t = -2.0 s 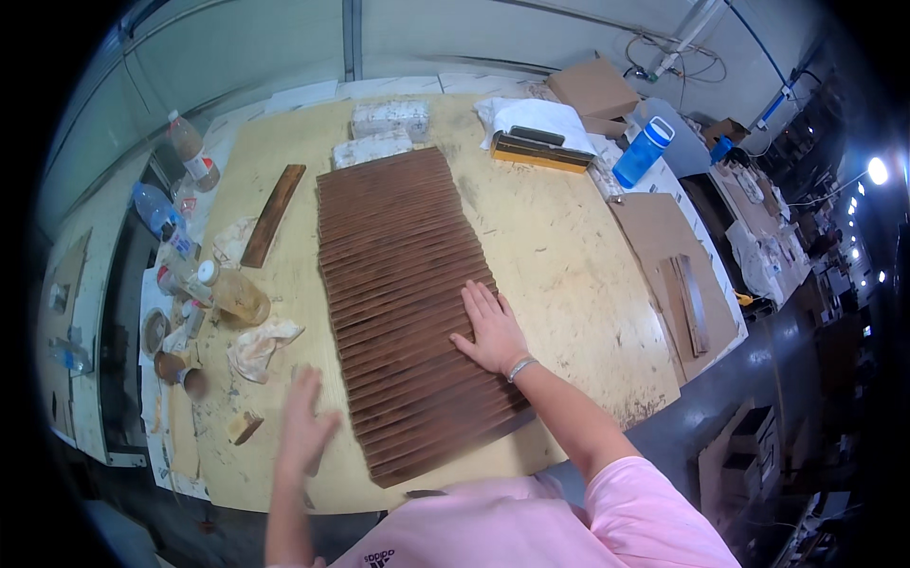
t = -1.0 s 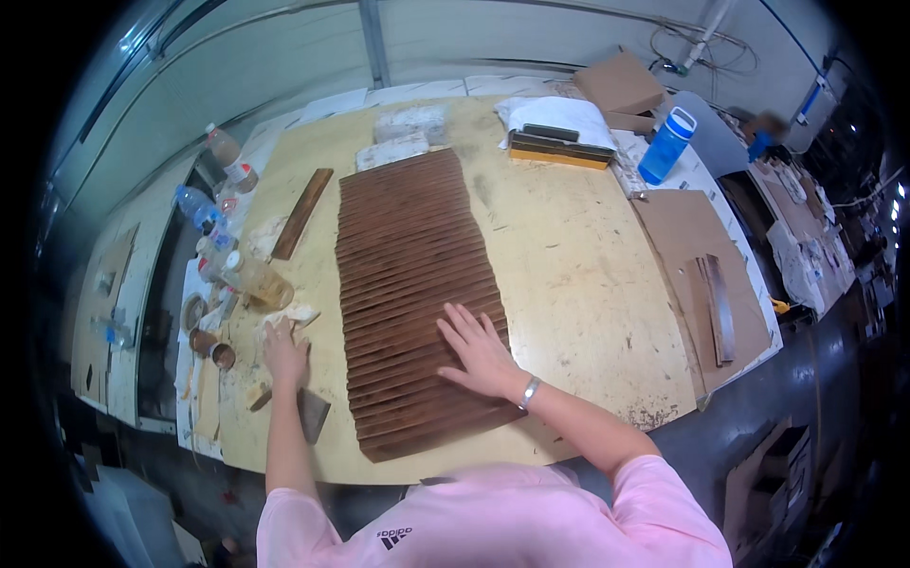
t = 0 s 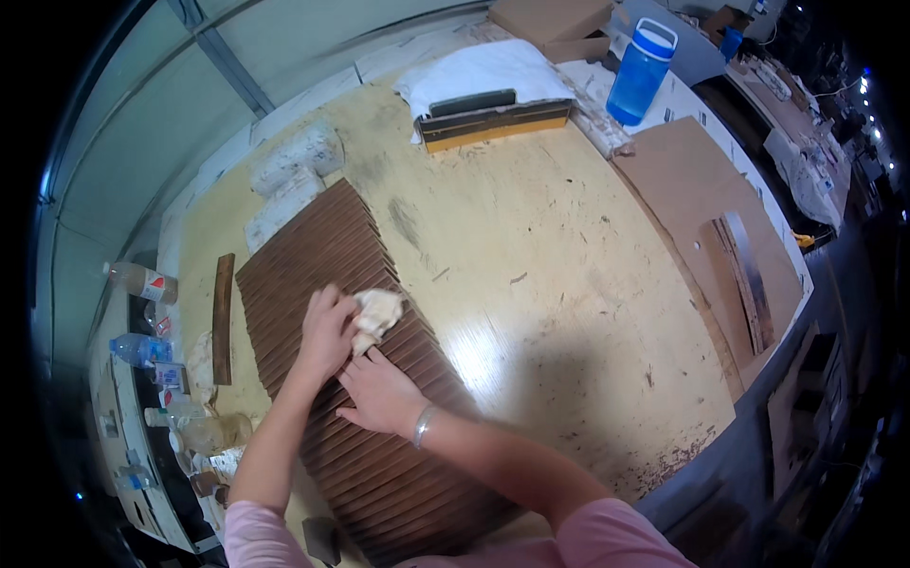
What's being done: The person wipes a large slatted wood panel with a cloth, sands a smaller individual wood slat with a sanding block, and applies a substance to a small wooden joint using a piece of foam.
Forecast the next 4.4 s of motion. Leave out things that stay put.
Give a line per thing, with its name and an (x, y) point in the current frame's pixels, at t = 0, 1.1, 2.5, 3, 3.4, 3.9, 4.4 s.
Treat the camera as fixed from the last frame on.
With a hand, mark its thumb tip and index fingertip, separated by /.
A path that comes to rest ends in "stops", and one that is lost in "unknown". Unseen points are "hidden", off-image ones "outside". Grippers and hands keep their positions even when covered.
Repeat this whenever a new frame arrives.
stained white cloth: (373, 314) (422, 266) (416, 286) (397, 277) (353, 282) (395, 268) (391, 286)
left hand: (363, 319)/(361, 311) (397, 268)/(397, 256) (403, 285)/(403, 276) (370, 266)/(371, 252) (332, 298)/(332, 278) (388, 269)/(393, 260) (375, 285)/(376, 271)

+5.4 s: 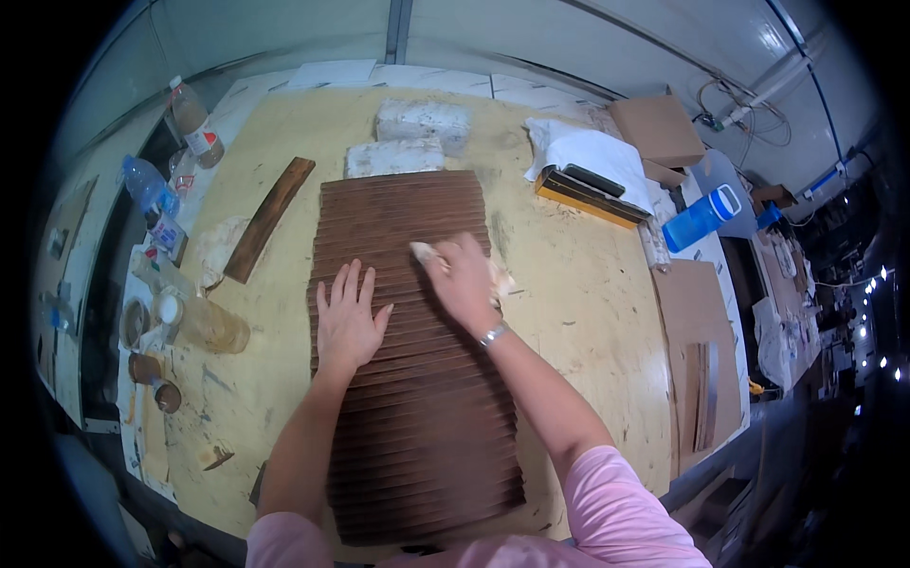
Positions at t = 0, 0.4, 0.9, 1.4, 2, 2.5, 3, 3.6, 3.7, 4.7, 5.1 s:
stained white cloth: (479, 274) (502, 245) (496, 238) (506, 239) (486, 239) (502, 286) (508, 297) (525, 274) (523, 280) (545, 552) outside
single dark wood slat: hidden hidden hidden hidden hidden (404, 272) (401, 270) (404, 263) (407, 268) (438, 533) (379, 492)
right hand: (429, 263)/(431, 256) (479, 242)/(472, 231) (434, 261)/(442, 241) (443, 242)/(450, 235) (417, 262)/(426, 231) (488, 262)/(501, 275) (478, 260)/(491, 272) (505, 240)/(513, 240) (507, 245)/(514, 243) (519, 467)/(510, 466) (421, 526)/(420, 522)

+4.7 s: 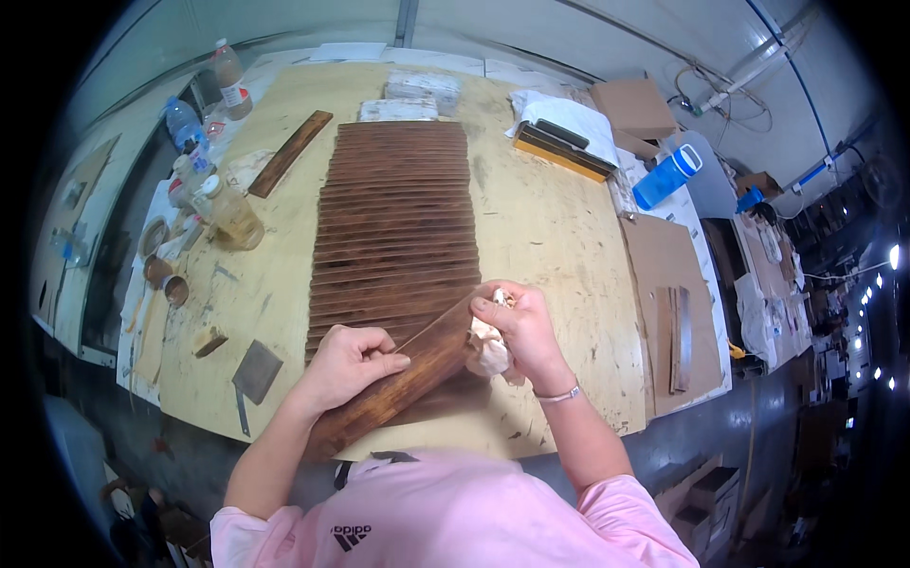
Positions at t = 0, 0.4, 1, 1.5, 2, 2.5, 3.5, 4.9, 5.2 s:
stained white cloth: (489, 342) (404, 420) (408, 376) (417, 318) (426, 304) (423, 337) stops
single dark wood slat: (400, 376) (354, 356) (364, 331) (363, 312) (363, 314) (355, 326) (369, 368) (355, 363) (355, 366)
thin metal blade: (242, 412) (242, 412) (242, 412) (255, 426) (261, 422) (310, 398) (289, 319) hidden (267, 306)
left hand: (399, 358)/(389, 363) (323, 325)/(334, 344) (241, 409)/(228, 400) (263, 436)/(253, 423) (269, 427)/(257, 403) (307, 391)/(308, 381) (281, 321)/(279, 316) (411, 432)/(413, 433) (262, 312)/(260, 312)
right hand: (475, 300)/(469, 304) (387, 384)/(387, 387) (390, 337)/(389, 329) (422, 295)/(426, 266) (422, 356)/(434, 324) (408, 373)/(414, 334) (430, 403)/(424, 409) (431, 390)/(414, 403) (431, 393)/(414, 404)

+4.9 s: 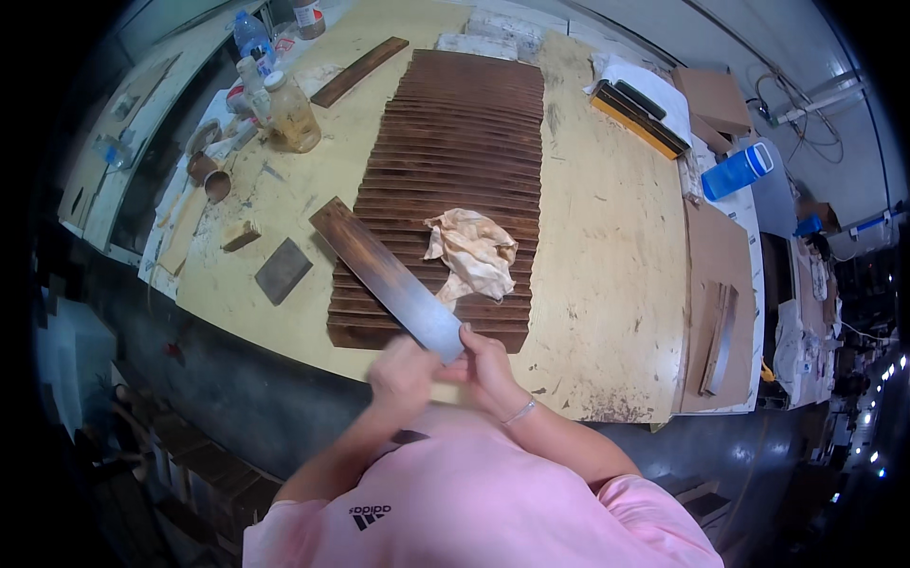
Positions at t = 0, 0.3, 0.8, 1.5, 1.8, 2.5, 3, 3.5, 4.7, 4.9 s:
single dark wood slat: (388, 278) (378, 283) (382, 284) (374, 285) (371, 283) (372, 275) (360, 290) (417, 353) (411, 353) (422, 358)
thin metal blade: hidden (309, 201) (372, 281) (403, 321) (379, 280) (341, 207) (245, 254) (233, 264) stops
left hand: (431, 361)/(434, 362) (301, 213)/(299, 213) (366, 294)/(367, 293) (409, 342)/(411, 340) (357, 273)/(354, 275) (324, 216)/(324, 214) (244, 266)/(240, 257) (376, 367)/(388, 340) (233, 230)/(232, 218) (236, 242)/(237, 228)
right hand: (463, 321)/(442, 333) (462, 324)/(441, 334) (463, 325)/(442, 334) (462, 325)/(443, 334) (464, 338)/(447, 345) (465, 346)/(451, 349) (426, 388)/(414, 371) (451, 392)/(452, 381) (497, 355)/(532, 320) (498, 355)/(533, 316)

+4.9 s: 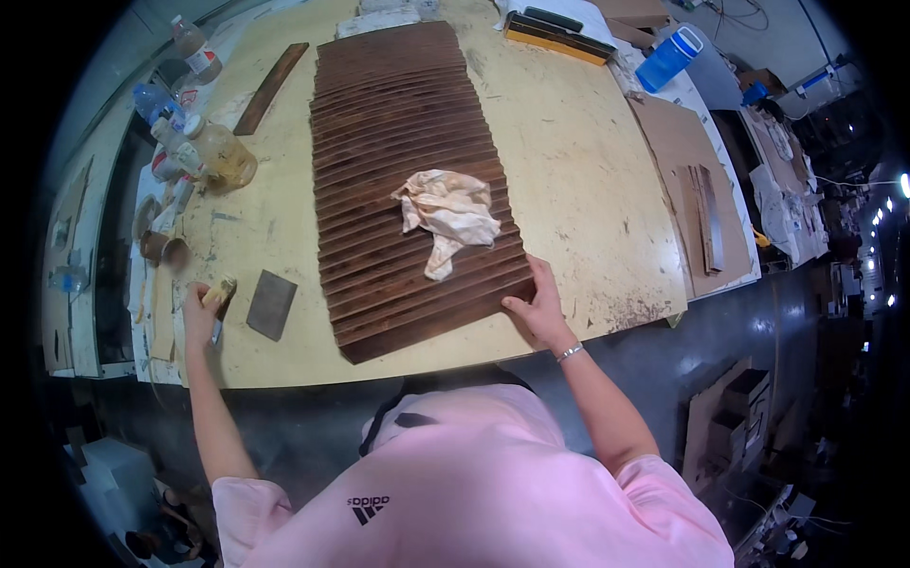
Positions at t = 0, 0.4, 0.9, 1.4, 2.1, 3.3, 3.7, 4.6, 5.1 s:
stained white cloth: (448, 213) (448, 213) (448, 213) (448, 213) (448, 213) (448, 213) (516, 239) (325, 363) (332, 357)
yellow foam block: (218, 295) (459, 306) (529, 291) (420, 324) (315, 372) (207, 266) stops
left hand: (214, 301)/(210, 287) (435, 325)/(428, 294) (490, 311)/(487, 286) (399, 337)/(385, 319) (312, 377)/(294, 370) (403, 221)/(391, 171) (490, 242)/(512, 220) (314, 360)/(319, 340) (323, 353)/(321, 331)
right hand: (504, 303)/(524, 254) (494, 312)/(517, 246) (488, 307)/(510, 245) (490, 309)/(511, 246) (495, 306)/(515, 246) (500, 309)/(522, 243) (487, 304)/(513, 240) stops

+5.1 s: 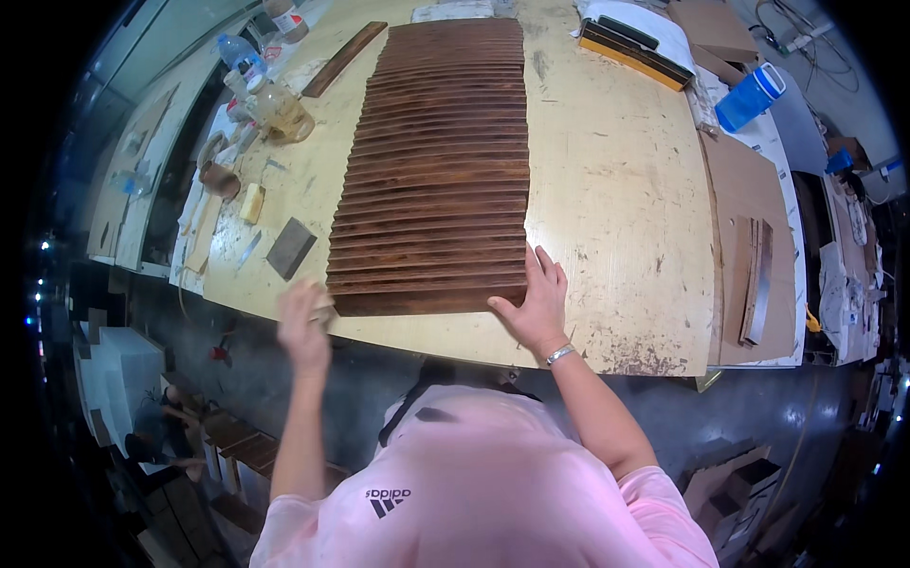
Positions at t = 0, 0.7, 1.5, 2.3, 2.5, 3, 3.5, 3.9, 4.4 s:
row of stacked dark wood slats: (439, 153) (439, 153) (439, 153) (439, 153) (439, 153) (439, 153) (439, 153) (450, 137) (461, 161)
stained white cloth: (321, 308) (343, 305) (298, 239) (263, 200) hidden hidden hidden hidden hidden
left hand: (317, 303)/(320, 283) (317, 311)/(325, 305) (272, 254)/(280, 234) (351, 128)/(357, 114) (399, 63)/(395, 51) (436, 55)/(432, 34) (438, 53)/(438, 36) (423, 40)/(405, 31) (417, 55)/(396, 51)
right hand: (492, 300)/(528, 244) (489, 300)/(528, 248) (494, 309)/(532, 253) (498, 318)/(542, 268) (494, 318)/(538, 269) (488, 336)/(527, 283) (486, 334)/(527, 279) (483, 320)/(528, 275) (462, 283)/(458, 302)

